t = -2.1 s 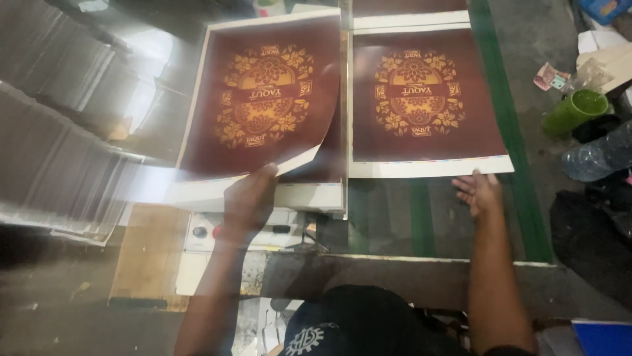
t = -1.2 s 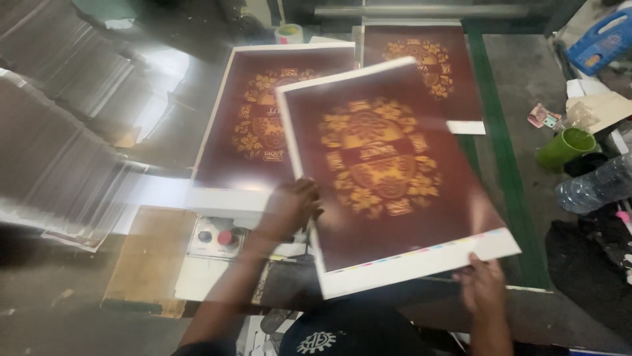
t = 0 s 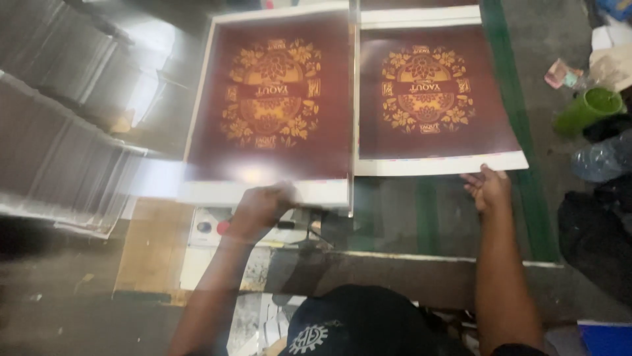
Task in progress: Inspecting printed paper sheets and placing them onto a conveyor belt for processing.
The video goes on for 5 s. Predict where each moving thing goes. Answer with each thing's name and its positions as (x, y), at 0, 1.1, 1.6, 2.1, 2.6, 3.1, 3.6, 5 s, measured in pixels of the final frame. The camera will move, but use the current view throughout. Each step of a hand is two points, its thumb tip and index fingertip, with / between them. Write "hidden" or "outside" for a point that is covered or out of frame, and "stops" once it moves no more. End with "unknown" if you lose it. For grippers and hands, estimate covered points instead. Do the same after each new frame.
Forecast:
maroon and gold printed sheet: (428, 88) (336, 2) (336, 2) hidden hidden hidden hidden hidden
maroon and gold printed sheet: (274, 92) (361, 134) (427, 139) (423, 86) (338, 22) (338, 22) hidden hidden
maroon and gold printed sheet: hidden (260, 99) (251, 83) (269, 85) (286, 97) (394, 118) (432, 139) (338, 30)
maroon and gold printed sheet: hidden hidden hidden hidden (205, 110) (205, 110) (274, 79) (363, 124)
left hand: (289, 204)/(289, 199) (327, 192)/(321, 178) (281, 183)/(282, 169) (290, 190)/(293, 177) (349, 208)/(347, 190) (313, 194)/(308, 164) (278, 165)/(283, 159) (305, 190)/(299, 168)
right hand: (484, 165)/(481, 161) (486, 225)/(486, 214) (514, 234)/(517, 226) (479, 159)/(475, 156) (399, 209)/(399, 193) (497, 216)/(492, 214) (512, 238)/(517, 228) (470, 215)/(474, 207)

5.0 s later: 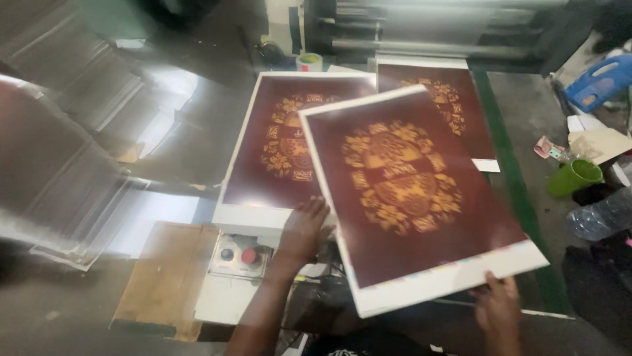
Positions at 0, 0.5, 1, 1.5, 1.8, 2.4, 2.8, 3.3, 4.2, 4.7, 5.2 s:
maroon and gold printed sheet: (400, 175) (459, 217) (458, 169) (484, 132) (484, 132) (484, 132) (484, 132) hidden hidden hidden hidden
maroon and gold printed sheet: (288, 136) (288, 136) (336, 125) (355, 143) (346, 127) (429, 160) (462, 195) (444, 167) (464, 104) (464, 104) hidden
maroon and gold printed sheet: hidden hidden hidden hidden (354, 177) (312, 152) (315, 147) (333, 149) (406, 158) (461, 186) (460, 181)
maroon and gold printed sheet: hidden hidden hidden hidden hidden hidden hidden hidden (283, 137) (283, 137) (328, 130)
left hand: (331, 233)/(327, 210) (332, 234)/(321, 205) (315, 222)/(317, 206) (316, 237)/(313, 227) (288, 203)/(296, 190) (386, 256)/(381, 237) (328, 276)/(320, 226) (309, 240)/(319, 226) (424, 282)/(424, 261) (324, 239)/(322, 206) (321, 219)/(324, 215)
right hand: (488, 271)/(490, 263) (547, 328)/(546, 314) (499, 259)/(503, 251) (483, 230)/(488, 224) (456, 260)/(451, 249) (467, 257)/(462, 255) (522, 302)/(527, 293) (486, 238)/(487, 236) (424, 260)/(415, 251) (527, 294)/(531, 284) (509, 273)/(514, 266)

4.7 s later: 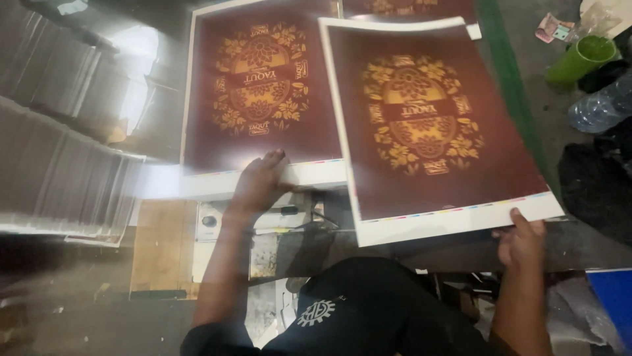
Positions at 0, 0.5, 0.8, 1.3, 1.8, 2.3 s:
maroon and gold printed sheet: (418, 112) (421, 105) (412, 71) (380, 3) (380, 3) hidden
maroon and gold printed sheet: (261, 79) (260, 76) (256, 78) (308, 99) (401, 111) (434, 128)
maroon and gold printed sheet: hidden hidden hidden (198, 99) (198, 99) (252, 75)
left hand: (292, 192)/(283, 159) (279, 175)/(282, 169) (269, 168)/(272, 160) (377, 210)/(373, 202) (294, 194)/(281, 157) (263, 166)/(265, 157)
right hand: (512, 208)/(518, 197) (499, 188)/(506, 180) (482, 140)/(482, 138) (394, 203)/(388, 186) (495, 202)/(499, 189) (506, 225)/(511, 216)

